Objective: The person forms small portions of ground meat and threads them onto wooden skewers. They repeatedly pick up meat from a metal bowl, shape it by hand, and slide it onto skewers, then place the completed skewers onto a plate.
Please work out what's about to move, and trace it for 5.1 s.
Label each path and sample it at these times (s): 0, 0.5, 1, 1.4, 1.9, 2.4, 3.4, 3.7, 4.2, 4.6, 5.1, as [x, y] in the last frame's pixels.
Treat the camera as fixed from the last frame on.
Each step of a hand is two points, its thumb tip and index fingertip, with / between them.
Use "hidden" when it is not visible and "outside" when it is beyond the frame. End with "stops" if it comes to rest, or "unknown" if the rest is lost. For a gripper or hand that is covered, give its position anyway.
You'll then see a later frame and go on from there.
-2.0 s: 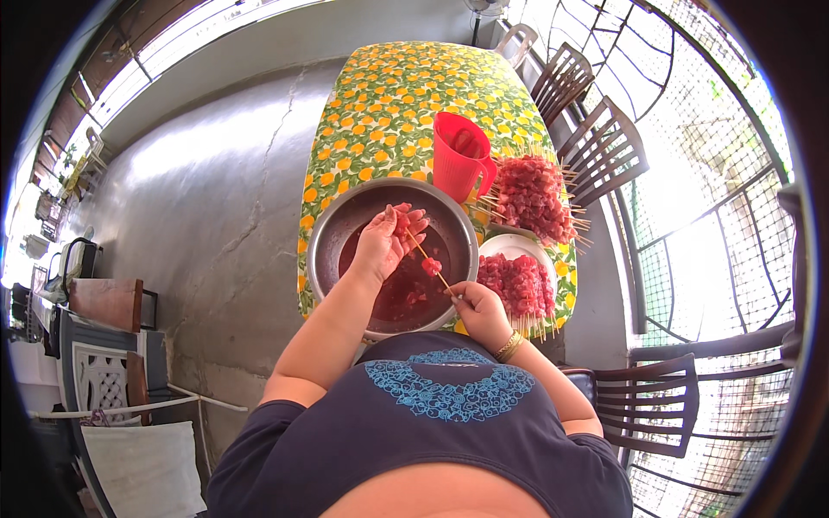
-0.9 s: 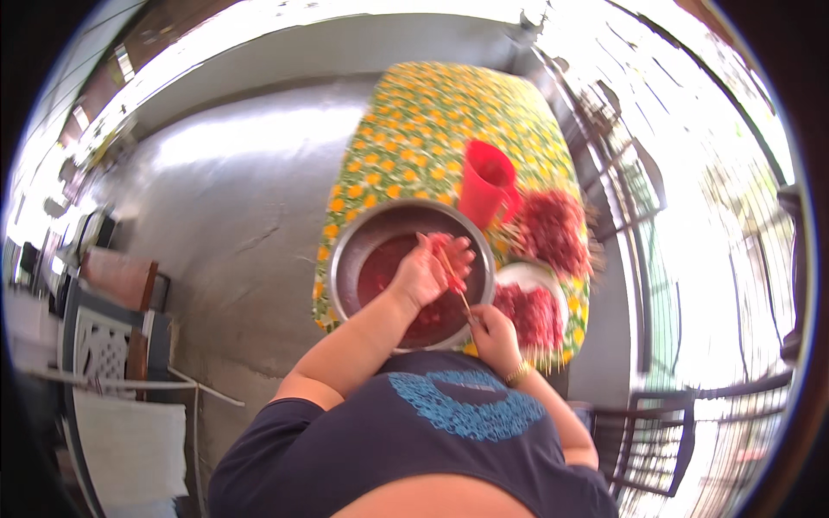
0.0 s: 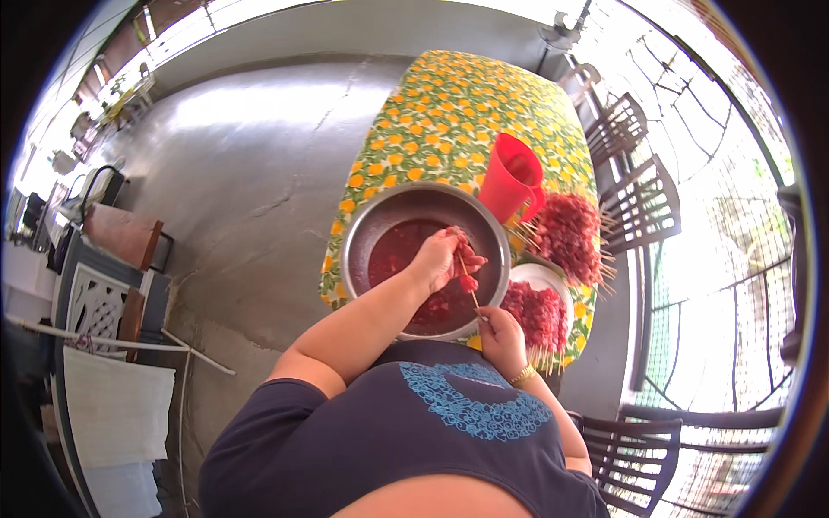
wooden skewer with meat: [469, 284] [468, 281] [465, 285] [467, 278] [477, 265] [479, 268] [473, 268] [483, 272] [485, 272] [481, 276] [484, 280]
red meat piece: hidden hidden hidden hidden hidden hidden hidden hidden [433, 258] [419, 244] hidden
left hand: [459, 233]/[462, 237] [441, 211]/[461, 224] [450, 222]/[461, 233] [458, 235]/[468, 246] [447, 222]/[452, 231] [450, 273]/[454, 259] [409, 253]/[410, 242] [403, 287]/[408, 270] [434, 261]/[434, 256] [427, 251]/[426, 243] [397, 245]/[401, 238]
right hand: [483, 322]/[481, 312] [479, 320]/[477, 313] [475, 324]/[474, 316] [476, 319]/[474, 312] [484, 305]/[484, 298] [489, 314]/[488, 306] [485, 311]/[483, 303] [492, 316]/[491, 309] [494, 316]/[493, 308] [492, 318]/[492, 310] [495, 324]/[495, 315]

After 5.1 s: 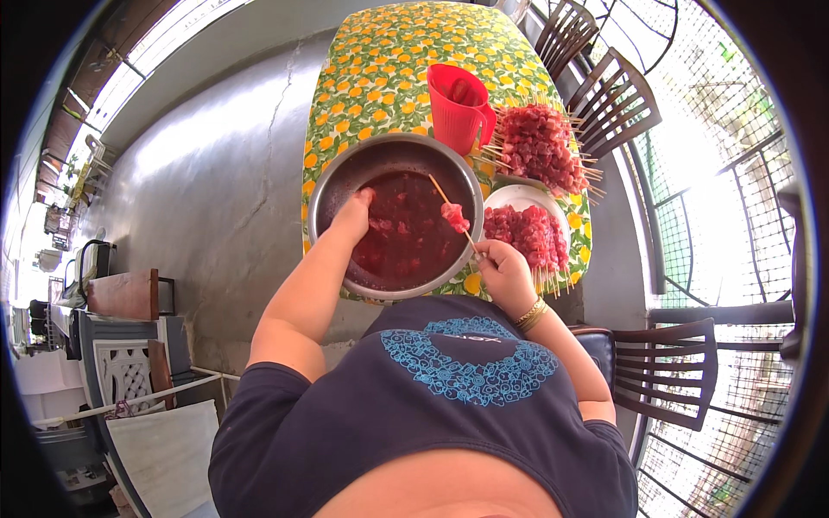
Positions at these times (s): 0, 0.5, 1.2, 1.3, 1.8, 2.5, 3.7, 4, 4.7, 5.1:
wooden skewer with meat: [455, 216] [451, 217] [433, 225] [432, 224] [427, 220] [434, 218] [433, 212] [433, 210] [436, 196] [449, 201]
red meat piece: hidden hidden [396, 186] [402, 185] [389, 179] [408, 180] [416, 177] [423, 178] [430, 182] hidden
left hand: [367, 208]/[370, 200] [412, 258]/[418, 246] [393, 183]/[396, 175] [394, 179]/[398, 172] [384, 168]/[384, 165] [399, 167]/[404, 165] [397, 155]/[411, 165] [405, 159]/[418, 168] [426, 190]/[432, 196] [390, 213]/[382, 191]
right hand: [480, 258]/[477, 249] [480, 260]/[475, 249] [465, 261]/[461, 253] [464, 260]/[460, 252] [460, 254]/[456, 248] [466, 256]/[460, 247] [459, 250]/[457, 242] [457, 248]/[455, 239] [457, 234]/[456, 229] [469, 240]/[465, 238]

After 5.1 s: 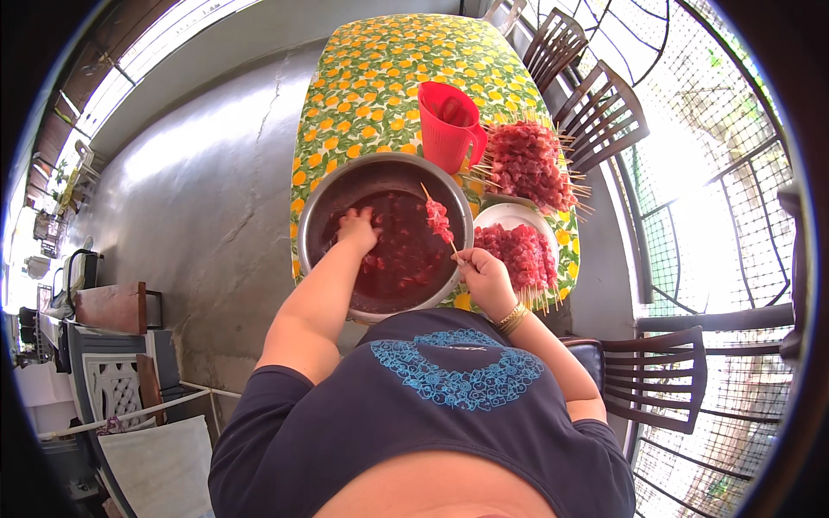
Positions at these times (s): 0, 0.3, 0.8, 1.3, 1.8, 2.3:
left hand: [378, 232]/[370, 209] [428, 258]/[441, 246] [370, 239]/[380, 228] [390, 270]/[398, 259] [373, 228]/[382, 222] [419, 265]/[418, 265]

